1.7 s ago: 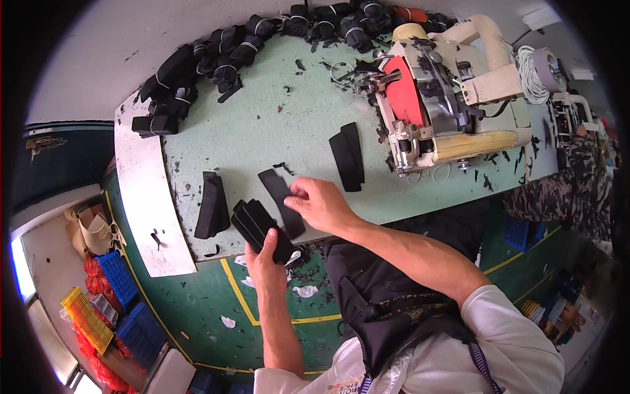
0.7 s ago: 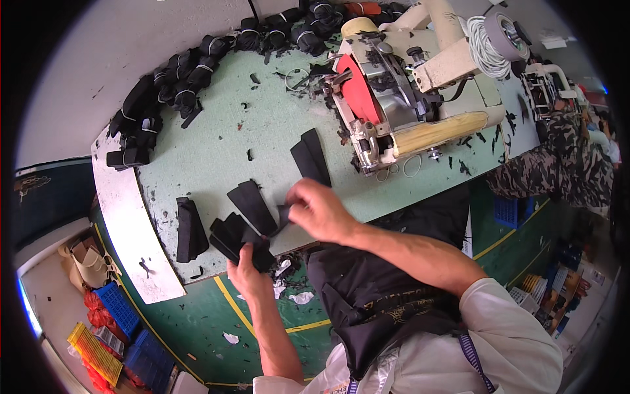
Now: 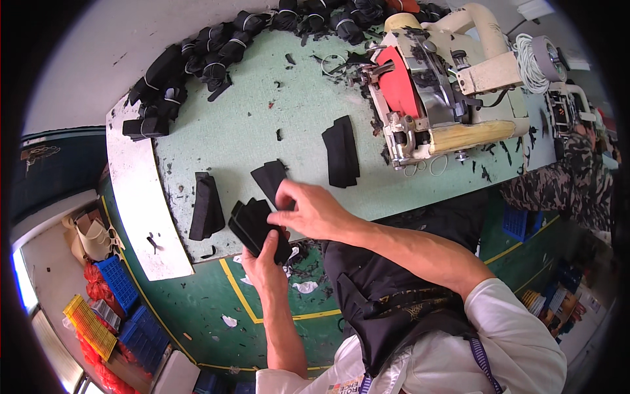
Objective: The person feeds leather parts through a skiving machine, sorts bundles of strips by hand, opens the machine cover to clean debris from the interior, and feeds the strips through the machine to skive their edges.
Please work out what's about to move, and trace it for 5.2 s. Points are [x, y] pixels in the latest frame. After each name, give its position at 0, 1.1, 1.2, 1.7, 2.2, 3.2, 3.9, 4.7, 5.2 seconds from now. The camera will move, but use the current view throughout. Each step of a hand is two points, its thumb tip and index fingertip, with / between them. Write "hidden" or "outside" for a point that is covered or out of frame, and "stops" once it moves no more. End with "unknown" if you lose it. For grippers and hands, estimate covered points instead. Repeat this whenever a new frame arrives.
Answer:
stack of black leather strips: [257, 229] [251, 234] [243, 239] [275, 221] [259, 201] [235, 242] [251, 235] [290, 220] [291, 227]
left hand: [274, 230]/[267, 221] [260, 233]/[258, 223] [251, 238]/[247, 230] [289, 221]/[286, 217] [278, 199]/[260, 204] [256, 230]/[248, 229] [274, 226]/[262, 225] [296, 231]/[298, 218] [300, 238]/[303, 225]
right hand: [277, 212]/[288, 199] [282, 212]/[293, 206] [277, 199]/[288, 185] [305, 205]/[317, 208] [305, 193]/[311, 191] [311, 175]/[323, 154] [327, 171]/[337, 156] [310, 214]/[319, 202] [299, 226]/[308, 215]

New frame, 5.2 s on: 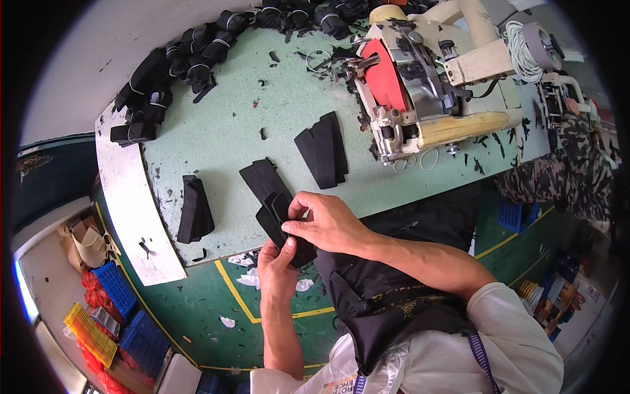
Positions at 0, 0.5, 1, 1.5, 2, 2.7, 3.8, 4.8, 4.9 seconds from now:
stack of black leather strips: [280, 228] [259, 228] [254, 237] [273, 219] [278, 233] [280, 226] [252, 236] [285, 218] [284, 218]
left hand: [289, 238]/[292, 225] [267, 230]/[263, 222] [260, 240]/[250, 228] [282, 224]/[282, 212] [288, 233]/[291, 224] [288, 225]/[288, 211] [253, 238]/[256, 225] [295, 235]/[292, 221] [296, 235]/[292, 223]
right hand: [287, 227]/[296, 215] [318, 184]/[322, 179] [300, 182]/[303, 179] [315, 182]/[322, 174] [291, 223]/[295, 220] [308, 188]/[320, 182] [285, 207]/[286, 201] [289, 228]/[295, 217] [290, 227]/[297, 216]

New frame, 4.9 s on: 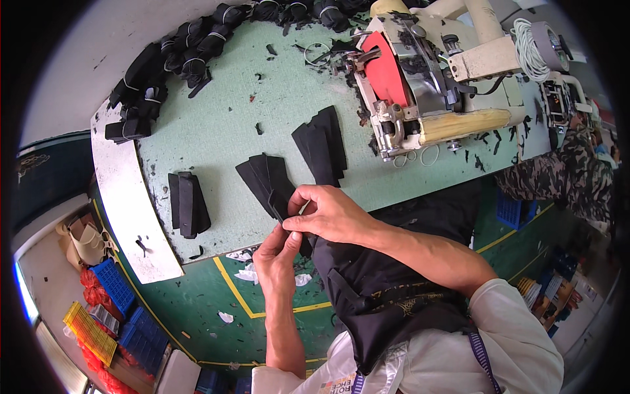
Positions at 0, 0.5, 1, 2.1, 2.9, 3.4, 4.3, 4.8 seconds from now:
stack of black leather strips: [282, 215] [291, 222] [289, 222] [287, 210] [249, 226] hidden hidden hidden
stack of black leather strips: [189, 204] [189, 204] [189, 204] [189, 204] [189, 204] [189, 204] [201, 199] [178, 196]
left hand: [294, 231]/[290, 219] [285, 232]/[291, 225] [285, 231]/[285, 226] [278, 218]/[277, 217] [238, 236]/[241, 233] [192, 213]/[169, 209] [214, 210]/[194, 203] [191, 205]/[171, 202]
right hand: [288, 224]/[295, 212] [295, 219]/[297, 214] [296, 221]/[298, 213] [305, 199]/[317, 185] [291, 183]/[301, 179] [321, 166]/[325, 154] [286, 223]/[286, 217] [291, 226]/[289, 219]

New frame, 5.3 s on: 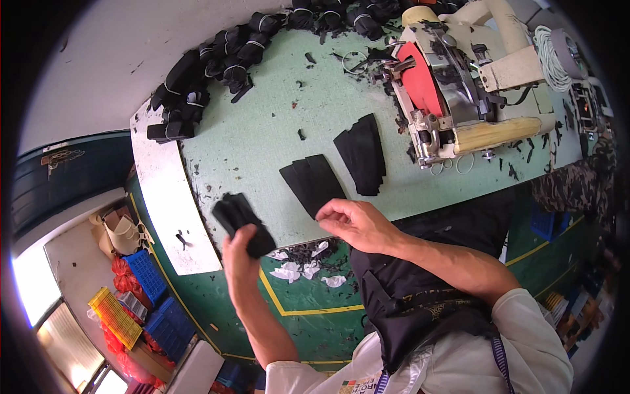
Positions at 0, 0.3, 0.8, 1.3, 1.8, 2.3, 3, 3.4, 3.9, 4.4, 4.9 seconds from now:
stack of black leather strips: [243, 225] [300, 228] [298, 233] [295, 232] [288, 235] [291, 229] [297, 224] [298, 230] [279, 256] [280, 255] [270, 257]
left hand: [253, 225]/[253, 217] [317, 240]/[314, 225] [312, 238]/[308, 221] [310, 235]/[304, 217] [310, 237]/[296, 221] [315, 222]/[305, 214] [326, 225]/[313, 212] [319, 228]/[311, 215] [290, 252]/[289, 243] [302, 249]/[290, 241] [282, 251]/[274, 242]
right hand: [324, 225]/[325, 218] [316, 234]/[324, 221] [331, 226]/[332, 223] [330, 231]/[332, 212] [330, 234]/[332, 214] [366, 179]/[367, 176] [334, 221]/[336, 207] [342, 212]/[340, 210] [319, 213]/[325, 197] [314, 246]/[318, 248] [345, 278]/[337, 271]

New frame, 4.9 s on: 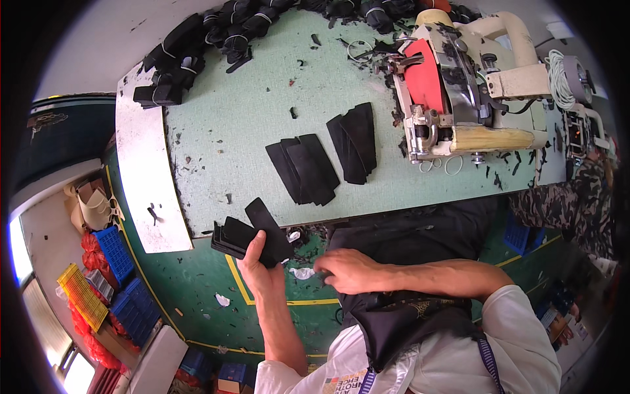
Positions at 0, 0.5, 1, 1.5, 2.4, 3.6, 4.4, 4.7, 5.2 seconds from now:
stack of black leather strips: [246, 240] [271, 235] [289, 221] [290, 221] [293, 213] [271, 222] [286, 223] [293, 220] [291, 226]
left hand: [259, 234]/[251, 225] [279, 234]/[277, 221] [309, 230]/[302, 214] [308, 230]/[302, 213] [315, 227]/[305, 208] [287, 222]/[287, 211] [300, 227]/[297, 213] [313, 227]/[309, 213] [315, 234]/[306, 217]
right hand: [322, 268]/[314, 260] [325, 203]/[326, 204] [315, 217]/[323, 203] [309, 222]/[317, 206] [315, 214]/[326, 197] [307, 236]/[309, 224] [340, 190]/[346, 190] [322, 214]/[331, 198] [310, 226]/[318, 213]

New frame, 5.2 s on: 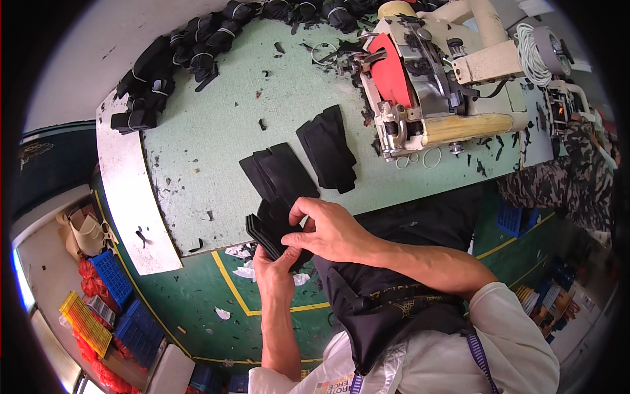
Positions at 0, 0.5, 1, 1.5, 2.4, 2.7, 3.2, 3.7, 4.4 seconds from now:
stack of black leather strips: [273, 236] [271, 238] [233, 251] [252, 240] [269, 231] [267, 236] [255, 239] [245, 243] [270, 231]
fanned pile of black leather strips: [278, 175] [278, 175] [272, 178] [248, 175] stops
shiny dark grey leather strip: hidden [284, 214] [280, 184] [240, 184] stops
left hand: [297, 242]/[287, 226] [290, 239]/[284, 226] [239, 249]/[234, 239] [264, 238]/[253, 224] [296, 230]/[288, 221] [293, 234]/[287, 226] [264, 236]/[261, 228] [260, 231]/[251, 220] [298, 226]/[294, 228]
right hand: [290, 235]/[297, 221] [290, 235]/[290, 230] [290, 186]/[296, 181] [272, 211]/[276, 204] [291, 226]/[299, 218] [292, 228]/[294, 224] [286, 221]/[284, 220] [269, 211]/[280, 200] [297, 220]/[303, 215]

